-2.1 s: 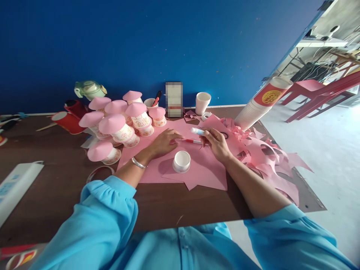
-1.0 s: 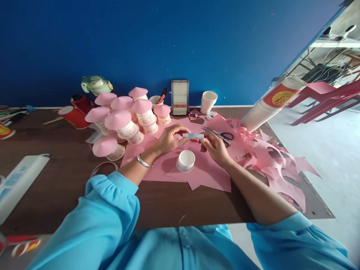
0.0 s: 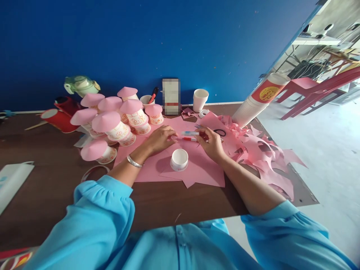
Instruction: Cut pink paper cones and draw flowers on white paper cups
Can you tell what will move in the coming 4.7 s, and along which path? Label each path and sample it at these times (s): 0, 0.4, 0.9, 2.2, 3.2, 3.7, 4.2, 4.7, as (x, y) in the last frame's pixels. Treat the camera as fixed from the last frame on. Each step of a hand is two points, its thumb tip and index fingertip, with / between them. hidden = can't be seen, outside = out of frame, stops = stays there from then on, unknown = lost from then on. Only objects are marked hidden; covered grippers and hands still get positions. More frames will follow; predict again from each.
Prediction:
small white and blue glue stick: (190, 133) (188, 136) (185, 139) (182, 134) (184, 137) stops
white marker with orange end: hidden hidden hidden hidden (201, 123) (195, 135) (204, 127) (199, 131)
black-handled scissors: (214, 131) (214, 131) (214, 131) (198, 135) (200, 143) stops
left hand: (177, 141)/(177, 138) (182, 140)/(177, 135) (183, 142)/(178, 139) (175, 137)/(177, 132) (179, 134)/(179, 126) (181, 135)/(181, 133) (175, 134)/(176, 133) (176, 134)/(175, 134)
right hand: (195, 135)/(196, 133) (193, 137)/(192, 136) (191, 135)/(192, 140) (201, 135)/(199, 135) (205, 128)/(203, 125) (193, 135)/(191, 136) (207, 125)/(208, 126) (205, 126)/(203, 131)

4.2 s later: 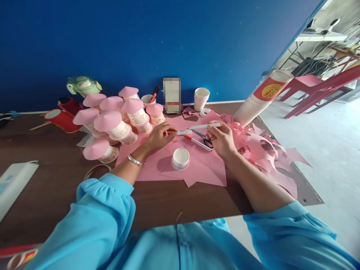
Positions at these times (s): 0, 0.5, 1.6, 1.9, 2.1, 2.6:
white marker with orange end: (205, 126) (200, 130) (213, 122) (204, 128) stops
left hand: (176, 133)/(177, 132) (177, 133)/(176, 134) (177, 133)/(177, 134) (177, 133)/(177, 133) (176, 132)/(177, 131) (171, 139)/(174, 137)
right hand: (208, 124)/(209, 125) (205, 125)/(204, 131) (216, 118)/(215, 124) (208, 122)/(208, 127) (208, 123)/(207, 128) (210, 122)/(207, 125)

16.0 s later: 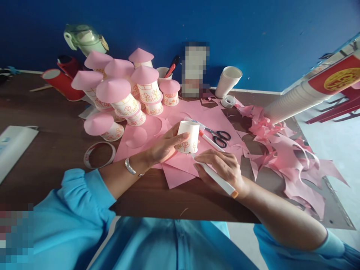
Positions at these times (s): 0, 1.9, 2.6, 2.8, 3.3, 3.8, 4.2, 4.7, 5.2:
white marker with orange end: (217, 178) (219, 176) (216, 179) (216, 178) (215, 178) (216, 179) (224, 173) (222, 180) (220, 178)
left hand: (190, 133)/(199, 129) (188, 134)/(197, 126) (189, 134)/(196, 126) (190, 135)/(198, 126) (192, 138)/(197, 129) (191, 139)/(197, 127) (184, 124)/(196, 121) (188, 132)/(197, 126) (191, 133)/(204, 129)
right hand: (197, 162)/(196, 164) (199, 159)/(198, 162) (197, 163)/(196, 165) (197, 161)/(195, 163) (196, 161)/(196, 164) (198, 163)/(196, 167) (203, 158)/(200, 156) (198, 164)/(196, 163) (198, 162)/(196, 164)

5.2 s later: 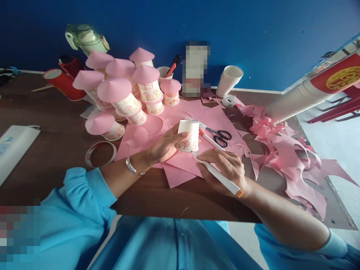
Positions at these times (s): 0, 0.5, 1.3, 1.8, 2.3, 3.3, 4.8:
left hand: (192, 132)/(204, 128) (190, 134)/(200, 129) (188, 135)/(197, 126) (191, 135)/(202, 127) (190, 135)/(199, 127) stops

